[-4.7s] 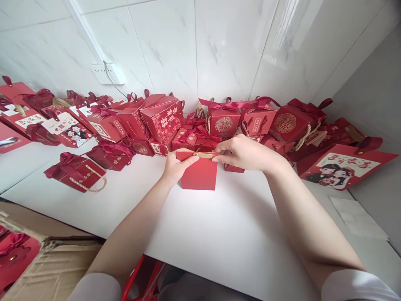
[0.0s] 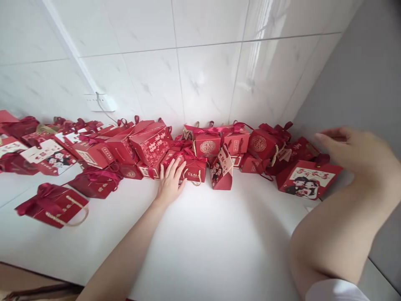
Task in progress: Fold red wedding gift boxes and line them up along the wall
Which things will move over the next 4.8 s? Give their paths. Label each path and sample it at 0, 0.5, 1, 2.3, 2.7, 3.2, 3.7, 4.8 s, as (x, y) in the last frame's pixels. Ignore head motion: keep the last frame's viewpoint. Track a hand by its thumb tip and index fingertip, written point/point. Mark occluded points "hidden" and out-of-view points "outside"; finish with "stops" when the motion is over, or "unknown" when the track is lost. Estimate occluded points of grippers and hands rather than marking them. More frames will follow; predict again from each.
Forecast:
red floral gift box with gold strap: (305, 150) (305, 150) hidden (195, 183) (198, 185) (189, 194) (181, 195) (183, 181)
left hand: (186, 179)/(186, 163) (186, 179)/(186, 161) (187, 179)/(186, 161) (178, 178)/(180, 167) (194, 187)/(191, 177) (184, 179)/(184, 177) (176, 174)/(175, 181) (166, 169)/(176, 169)
right hand: (317, 138)/(318, 138) (311, 136)/(309, 136) unknown

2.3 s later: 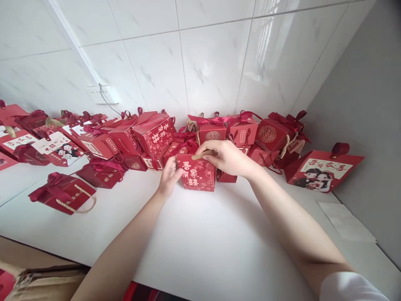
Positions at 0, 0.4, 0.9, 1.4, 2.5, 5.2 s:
red floral gift box with gold strap: (198, 173) (201, 175) (191, 184) (184, 185) (186, 172) (184, 175)
left hand: (180, 168)/(183, 158) (197, 177)/(194, 169) (187, 169)/(186, 167) (178, 164)/(177, 172) (169, 160)/(179, 160) (174, 162)/(177, 152)
right hand: (209, 156)/(198, 159) (203, 154)/(195, 141) (192, 164)/(192, 164) (189, 171)/(178, 166) (197, 165)/(189, 160) (190, 177)/(182, 164)

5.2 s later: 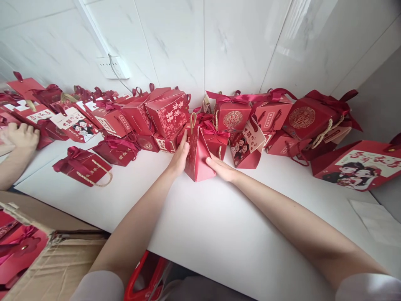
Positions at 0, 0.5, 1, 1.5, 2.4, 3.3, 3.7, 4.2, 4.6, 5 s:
red floral gift box with gold strap: (198, 156) (196, 161) (192, 162) (196, 156) (195, 154) (203, 154) (200, 155) (204, 146) (193, 156) (203, 165)
right hand: (204, 159)/(195, 145) (201, 167)/(195, 143) (202, 161)/(198, 141) (208, 148)/(212, 137) (208, 149)/(212, 157) (215, 136)/(204, 130) (209, 141)/(204, 132) (221, 146)/(211, 130) (196, 160)/(195, 144) (212, 157)/(199, 137)

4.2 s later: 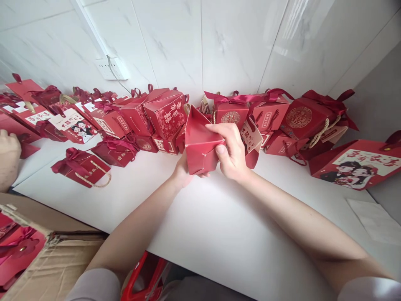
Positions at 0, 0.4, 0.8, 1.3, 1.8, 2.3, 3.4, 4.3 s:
red floral gift box with gold strap: (202, 146) (191, 156) (201, 166) (202, 166) (203, 164) (203, 165) (202, 153) (202, 155)
right hand: (217, 146)/(208, 131) (194, 161)/(193, 144) (210, 157)/(196, 137) (217, 150)/(210, 151) (227, 149)/(226, 149) (225, 147)/(219, 149) (212, 154)/(223, 163) (215, 163)/(210, 163)

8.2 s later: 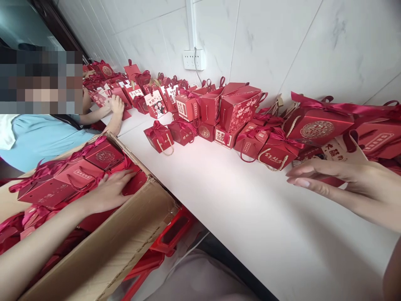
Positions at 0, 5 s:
left hand: (137, 192)/(134, 173) (266, 143)/(267, 145)

